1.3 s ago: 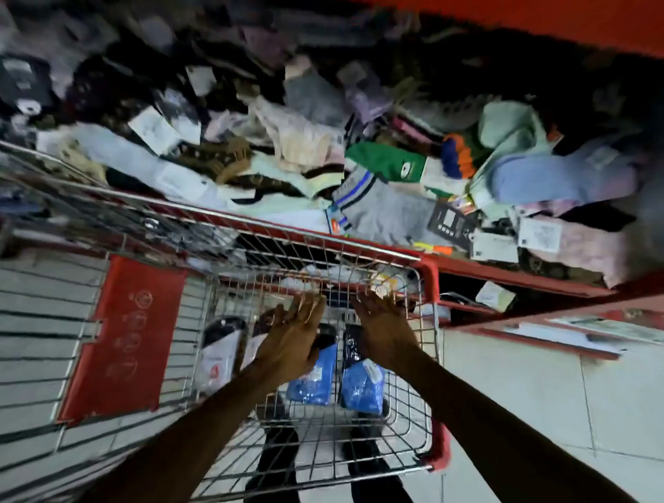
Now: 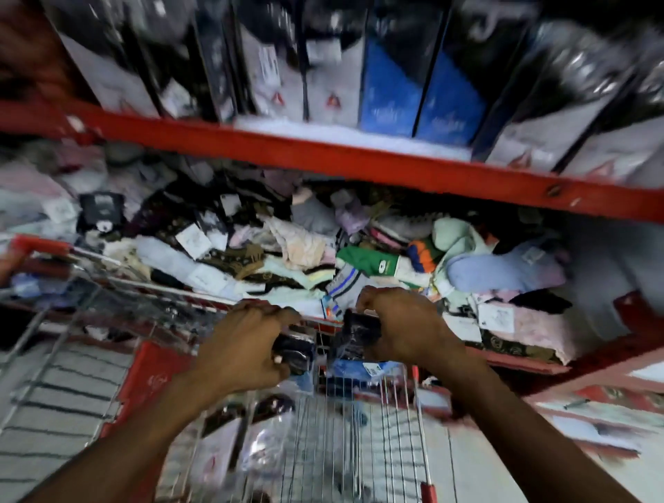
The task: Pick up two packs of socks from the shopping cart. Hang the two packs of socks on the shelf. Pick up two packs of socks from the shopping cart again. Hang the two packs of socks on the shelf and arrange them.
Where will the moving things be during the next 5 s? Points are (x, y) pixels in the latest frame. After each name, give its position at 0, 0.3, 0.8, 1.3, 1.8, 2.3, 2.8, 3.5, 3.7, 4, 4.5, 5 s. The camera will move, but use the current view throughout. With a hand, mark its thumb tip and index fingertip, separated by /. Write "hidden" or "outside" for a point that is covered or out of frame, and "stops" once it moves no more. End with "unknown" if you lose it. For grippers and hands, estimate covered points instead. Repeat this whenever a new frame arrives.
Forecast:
blue and black Jockey sock pack: (297, 358) (293, 241) (385, 47) (394, 89) stops
blue and black Jockey sock pack: (360, 347) (394, 223) (484, 59) (467, 107) (467, 108) (473, 104) stops
grey and black Reebok sock pack: (216, 444) (216, 444) (216, 444) (216, 444) (216, 444) (216, 444) (216, 444) (214, 459) (210, 464) (213, 450) (192, 314) (136, 75)
grey and black Reebok sock pack: (268, 434) (268, 434) (268, 434) (268, 434) (268, 434) (268, 434) (268, 434) (266, 443) (263, 454) (257, 443) (270, 293) (269, 56)
left hand: (288, 369)/(299, 320) (298, 249)/(313, 181) (385, 42)/outside (408, 66)/(405, 35) (406, 70)/(416, 14) (375, 146)/(383, 61) (232, 382)/(237, 333) (218, 441)/(233, 414) (213, 453)/(218, 427) (214, 447)/(221, 409) (190, 320)/(203, 271) (155, 103)/(179, 31)
right hand: (357, 351)/(357, 311) (406, 231)/(400, 175) (482, 48)/outside (462, 83)/(465, 25) (481, 70)/(466, 30) (435, 128)/(462, 27) (295, 364)/(290, 311) (261, 416)/(278, 399) (256, 434)/(276, 416) (251, 437)/(271, 400) (260, 300)/(274, 261) (259, 65)/outside

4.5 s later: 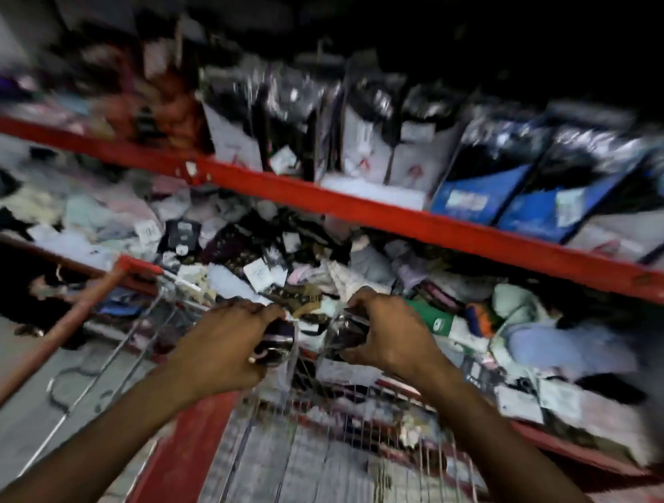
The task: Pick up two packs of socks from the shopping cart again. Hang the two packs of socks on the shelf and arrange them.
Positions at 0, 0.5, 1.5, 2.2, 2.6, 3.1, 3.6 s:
grey and black Reebok sock pack: (275, 358) (315, 171) (352, 141) (352, 147) stops
grey and black Reebok sock pack: (348, 347) (421, 161) (413, 159) stops
left hand: (270, 362)/(285, 316) (310, 190)/(332, 133) (356, 133)/(375, 98) (357, 123)/(379, 100) (348, 122)/(376, 102) (401, 128)/(409, 93) (401, 132)/(405, 100)
right hand: (337, 353)/(350, 315) (400, 168)/(421, 95) (401, 149)/(418, 109) (408, 124)/(407, 94) (409, 127)/(405, 94) (436, 133)/(448, 86) (496, 138)/(518, 100)

